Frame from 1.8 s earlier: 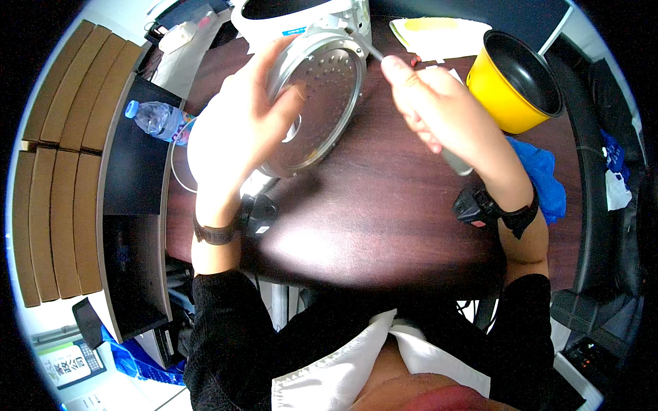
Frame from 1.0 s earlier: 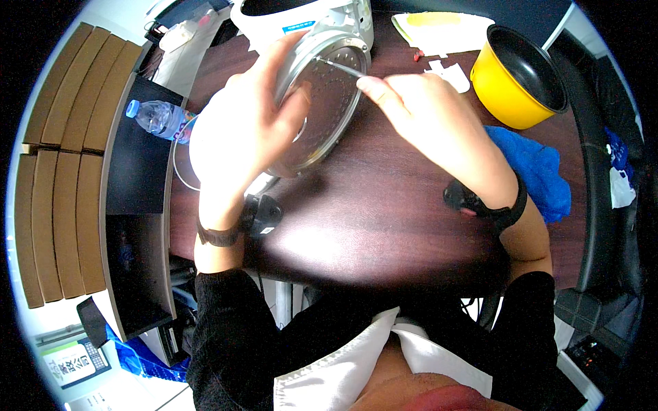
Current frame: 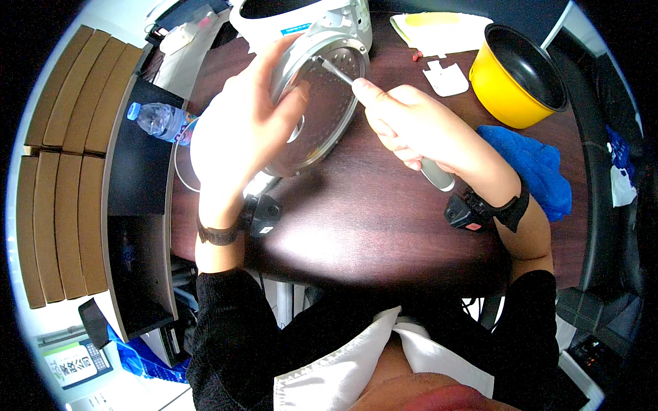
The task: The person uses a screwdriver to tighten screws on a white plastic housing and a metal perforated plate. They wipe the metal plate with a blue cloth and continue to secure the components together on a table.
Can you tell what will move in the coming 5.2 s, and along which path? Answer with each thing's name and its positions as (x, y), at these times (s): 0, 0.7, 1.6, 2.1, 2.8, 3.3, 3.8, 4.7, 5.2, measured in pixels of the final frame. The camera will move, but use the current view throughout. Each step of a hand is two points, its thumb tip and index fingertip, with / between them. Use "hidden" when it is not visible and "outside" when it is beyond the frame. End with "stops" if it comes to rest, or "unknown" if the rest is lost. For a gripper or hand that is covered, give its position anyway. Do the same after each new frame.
gray-handled screwdriver: (389, 122) (417, 88) (383, 129) (397, 107) (415, 79) (391, 124) (390, 124) (402, 111) (456, 96)
right hand: (356, 85)/(395, 132) (381, 61)/(421, 106) (354, 87)/(393, 138) unknown

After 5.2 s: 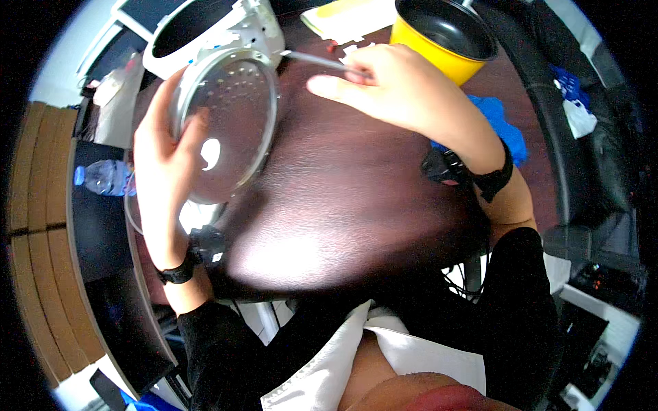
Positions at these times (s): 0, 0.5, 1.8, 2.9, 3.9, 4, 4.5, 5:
white lid with perforated metal plate: (226, 123) (224, 129) (237, 96) stops
gray-handled screwdriver: (370, 76) (488, 148) (306, 101) (339, 44) (320, 44) (338, 41) (313, 93) (316, 73)
blue cloth: (500, 128) (472, 172) (457, 184) stops
left hand: (202, 114)/(185, 74) (203, 113)/(192, 72) (214, 102)/(190, 64) (226, 92)/(204, 49) (226, 91)/(206, 49) (226, 91)/(206, 49) (213, 100)/(193, 60) (220, 94)/(199, 54)
right hand: (318, 92)/(364, 92) (466, 164)/(480, 149) (275, 74)/(301, 111) (288, 47)/(316, 60) (287, 54)/(314, 48) (289, 46)/(320, 51) (275, 69)/(318, 101) (276, 71)/(317, 86)

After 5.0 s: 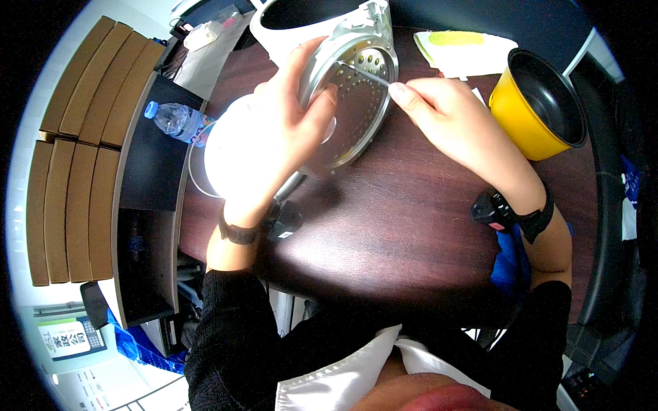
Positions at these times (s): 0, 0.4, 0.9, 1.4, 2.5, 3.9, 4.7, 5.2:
white lid with perforated metal plate: (344, 102) (344, 102) (348, 107) (336, 96) (339, 78) (337, 95) stops
gray-handled screwdriver: (425, 107) (407, 85) (399, 86) (442, 116) (441, 61) (400, 126) (395, 129) (400, 133)
left hand: (328, 92)/(317, 44) (342, 94)/(325, 42) (334, 98)/(326, 44) (311, 84)/(302, 48) (295, 62)/(276, 28) (323, 85)/(304, 56) (326, 88)/(310, 52) (336, 90)/(310, 54)
right hand: (389, 91)/(421, 119) (366, 79)/(375, 82) (363, 79)/(374, 79) (440, 123)/(447, 116) (401, 51)/(400, 39) (373, 91)/(398, 139) (372, 99)/(381, 133) (373, 104)/(389, 142)

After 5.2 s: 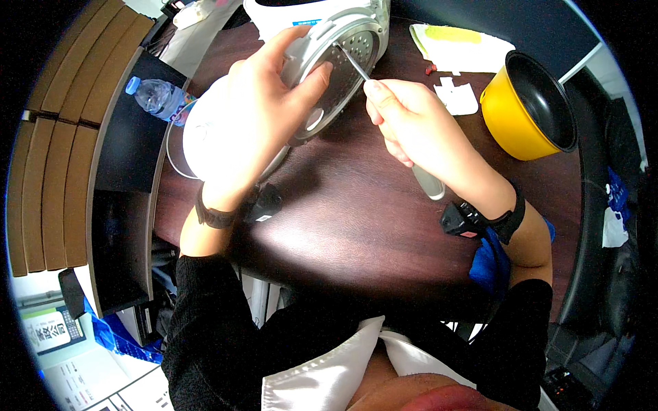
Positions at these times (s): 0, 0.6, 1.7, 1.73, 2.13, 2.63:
white lid with perforated metal plate: (330, 78) (333, 76) (335, 97) (334, 97) (327, 108) (333, 95)
gray-handled screwdriver: (393, 118) (406, 100) (409, 123) (409, 124) (397, 120) (440, 77)
left hand: (330, 69)/(307, 30) (332, 64)/(310, 28) (320, 76)/(295, 42) (319, 77)/(294, 43) (322, 87)/(291, 53) (322, 72)/(294, 41)
right hand: (368, 87)/(380, 127) (377, 76)/(392, 98) (376, 73)/(400, 126) (377, 74)/(400, 128) (365, 89)/(376, 127) (417, 27)/(417, 64)

